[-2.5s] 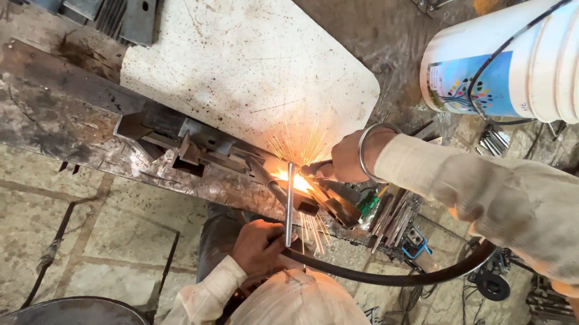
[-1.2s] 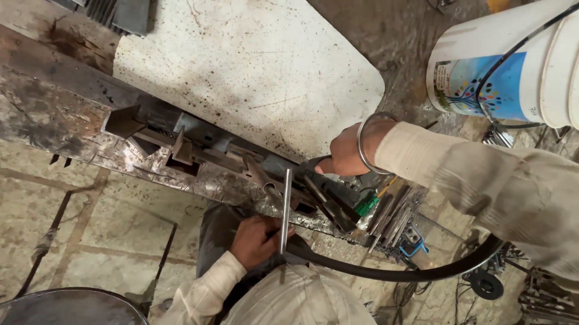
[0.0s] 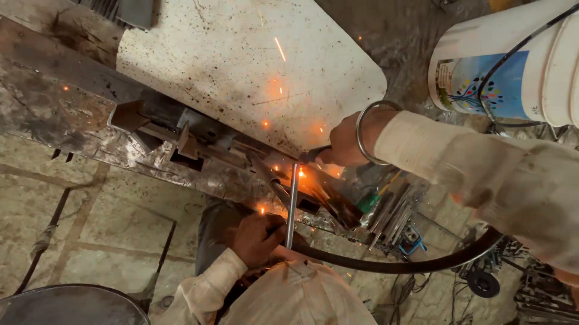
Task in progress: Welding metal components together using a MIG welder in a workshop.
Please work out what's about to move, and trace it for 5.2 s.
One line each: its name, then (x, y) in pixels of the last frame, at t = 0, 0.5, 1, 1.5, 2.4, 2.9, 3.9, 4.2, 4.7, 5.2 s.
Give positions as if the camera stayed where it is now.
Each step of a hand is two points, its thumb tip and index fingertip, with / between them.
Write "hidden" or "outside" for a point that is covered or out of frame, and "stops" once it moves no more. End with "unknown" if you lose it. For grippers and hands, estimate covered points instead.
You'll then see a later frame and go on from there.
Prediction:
black MIG welding torch with hose: (326, 153) (324, 162) (323, 164) (325, 162) (340, 148) (345, 146) (342, 139) (337, 136) (331, 136) (322, 134)
left hand: (287, 229)/(284, 228) (287, 228)/(281, 230) (289, 228)/(286, 229) (286, 228)/(284, 228) (285, 227)/(267, 236) (279, 231)/(268, 234) (282, 232)/(269, 239) (282, 231)/(269, 240) (277, 227)/(268, 233) (274, 223)/(263, 233)
right hand: (318, 162)/(358, 159) (314, 169)/(349, 164) (315, 169)/(349, 171) (316, 168)/(354, 167) (323, 149)/(367, 158) (331, 142)/(365, 155) (330, 138)/(347, 148) (329, 136)/(348, 146) (325, 136)/(339, 145) (321, 135)/(321, 142)

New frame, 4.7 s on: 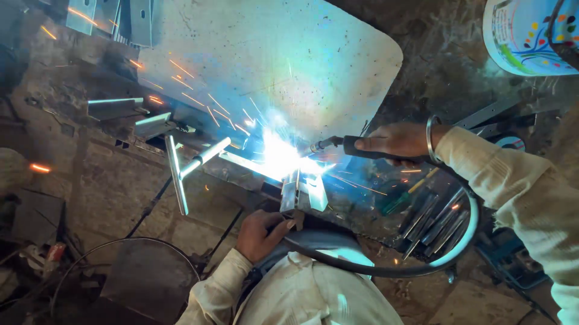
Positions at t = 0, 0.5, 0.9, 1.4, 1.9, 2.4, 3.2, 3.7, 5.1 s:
black MIG welding torch with hose: (369, 148) (359, 145) (353, 141) (352, 141) (351, 137) (351, 138) (355, 146) (354, 144) (456, 165)
left hand: (290, 225)/(284, 228) (286, 219)/(277, 226) (284, 214)/(272, 222) (282, 214)/(271, 221) (281, 214)/(271, 219) (279, 212)/(270, 218) (276, 212)/(262, 219) (277, 211)/(267, 217) (251, 196)/(242, 195)
right hand: (358, 146)/(381, 161) (352, 145)/(361, 154) (352, 144)/(363, 155) (350, 142)/(362, 155) (347, 141)/(361, 154) (348, 143)/(356, 154) (353, 147)/(363, 159) (358, 146)/(364, 158) (482, 162)/(443, 167)

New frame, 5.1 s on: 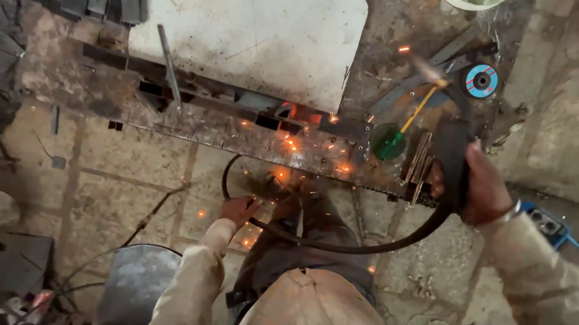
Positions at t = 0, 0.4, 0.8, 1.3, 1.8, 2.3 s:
black MIG welding torch with hose: (451, 149) (364, 202) (320, 184) (302, 166) (303, 166) (307, 164)
left hand: (260, 203)/(253, 204) (271, 180)/(264, 172) (291, 159)/(272, 148) (293, 161)/(266, 164) (290, 162)/(278, 167) (298, 160)/(276, 155)
right hand: (474, 142)/(439, 152) (383, 201)/(357, 204) (320, 188)/(309, 191) (304, 170)/(299, 178) (303, 170)/(297, 178) (307, 169)/(301, 176)

